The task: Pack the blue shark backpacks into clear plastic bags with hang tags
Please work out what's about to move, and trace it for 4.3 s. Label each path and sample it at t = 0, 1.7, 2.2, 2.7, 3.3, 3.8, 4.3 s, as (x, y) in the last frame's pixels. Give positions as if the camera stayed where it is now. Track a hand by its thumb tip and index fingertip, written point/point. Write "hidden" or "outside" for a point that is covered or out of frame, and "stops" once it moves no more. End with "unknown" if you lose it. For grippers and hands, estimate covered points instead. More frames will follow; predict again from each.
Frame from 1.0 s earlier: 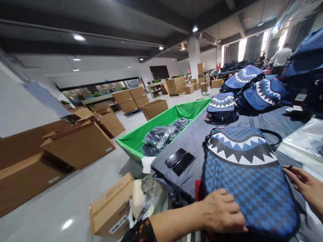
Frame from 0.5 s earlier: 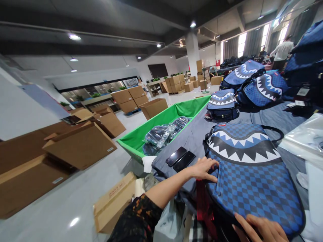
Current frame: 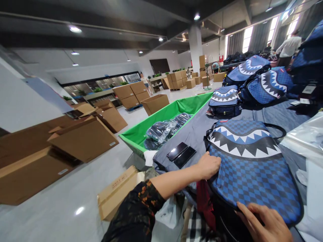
blue checkered shark backpack: (250, 168) (250, 160) (250, 160) (248, 153) (243, 159) (250, 174) (246, 170)

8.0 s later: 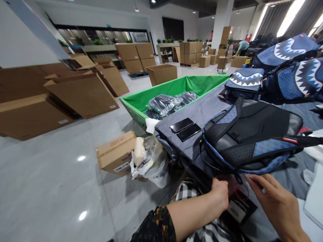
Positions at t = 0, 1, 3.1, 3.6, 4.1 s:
translucent white wrapping sheet: (240, 188) (254, 202) hidden hidden (248, 217)
right hand: (251, 179)/(248, 177) (238, 178)/(240, 177) unknown

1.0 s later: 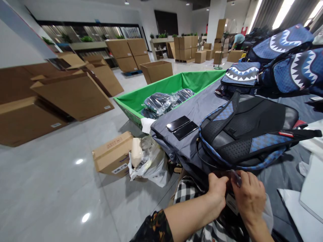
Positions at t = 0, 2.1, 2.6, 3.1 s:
translucent white wrapping sheet: (252, 198) hidden hidden (246, 213)

